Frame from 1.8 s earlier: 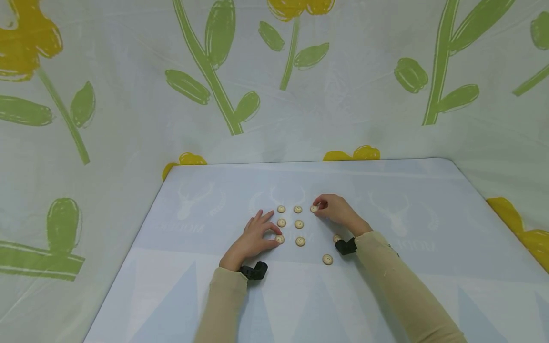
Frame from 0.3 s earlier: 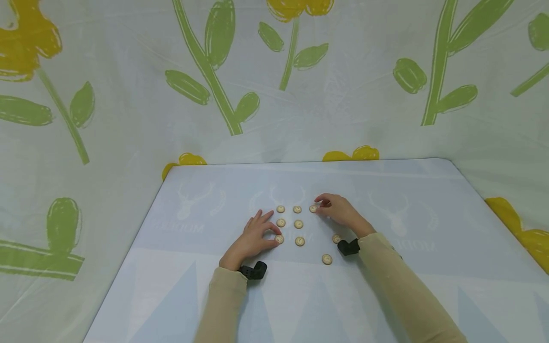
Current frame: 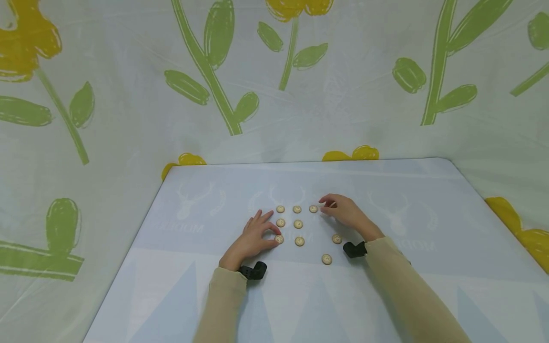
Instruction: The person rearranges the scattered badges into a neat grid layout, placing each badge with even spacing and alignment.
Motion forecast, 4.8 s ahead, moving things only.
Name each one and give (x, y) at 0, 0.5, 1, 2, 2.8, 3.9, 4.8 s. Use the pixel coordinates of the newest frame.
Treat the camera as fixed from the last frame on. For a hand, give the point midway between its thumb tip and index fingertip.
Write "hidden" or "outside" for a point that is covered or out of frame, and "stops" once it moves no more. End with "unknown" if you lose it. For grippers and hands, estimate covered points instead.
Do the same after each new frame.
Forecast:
round gold badge: (336, 239) (336, 239) (336, 239) (337, 240) (337, 241) (333, 238) (327, 231)
right hand: (319, 208) (327, 220) (334, 226) (338, 241) (335, 243) (330, 241) (325, 233)

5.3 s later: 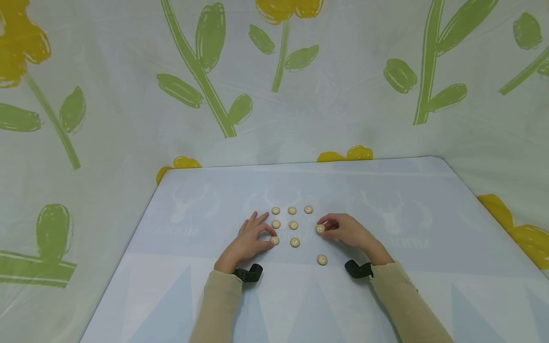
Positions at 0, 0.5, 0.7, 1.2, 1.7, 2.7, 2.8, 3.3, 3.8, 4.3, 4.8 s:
right hand: (319, 231) (315, 229) (314, 228) (311, 228) (311, 227) (311, 227) (311, 227) (312, 225) (321, 224) (324, 232) (323, 245)

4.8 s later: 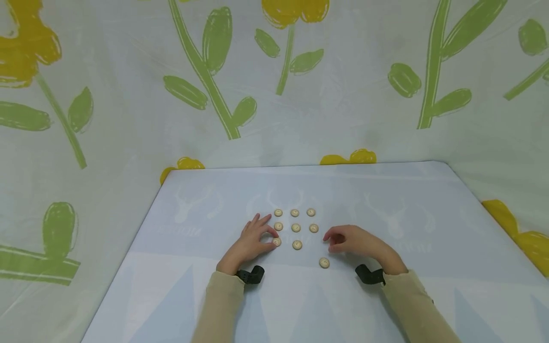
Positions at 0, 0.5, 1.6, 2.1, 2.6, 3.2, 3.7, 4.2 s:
round gold badge: (324, 263) (324, 263) (323, 262) (319, 256) (316, 247) stops
right hand: (326, 248) (325, 261) (323, 264) (319, 259) (316, 252) stops

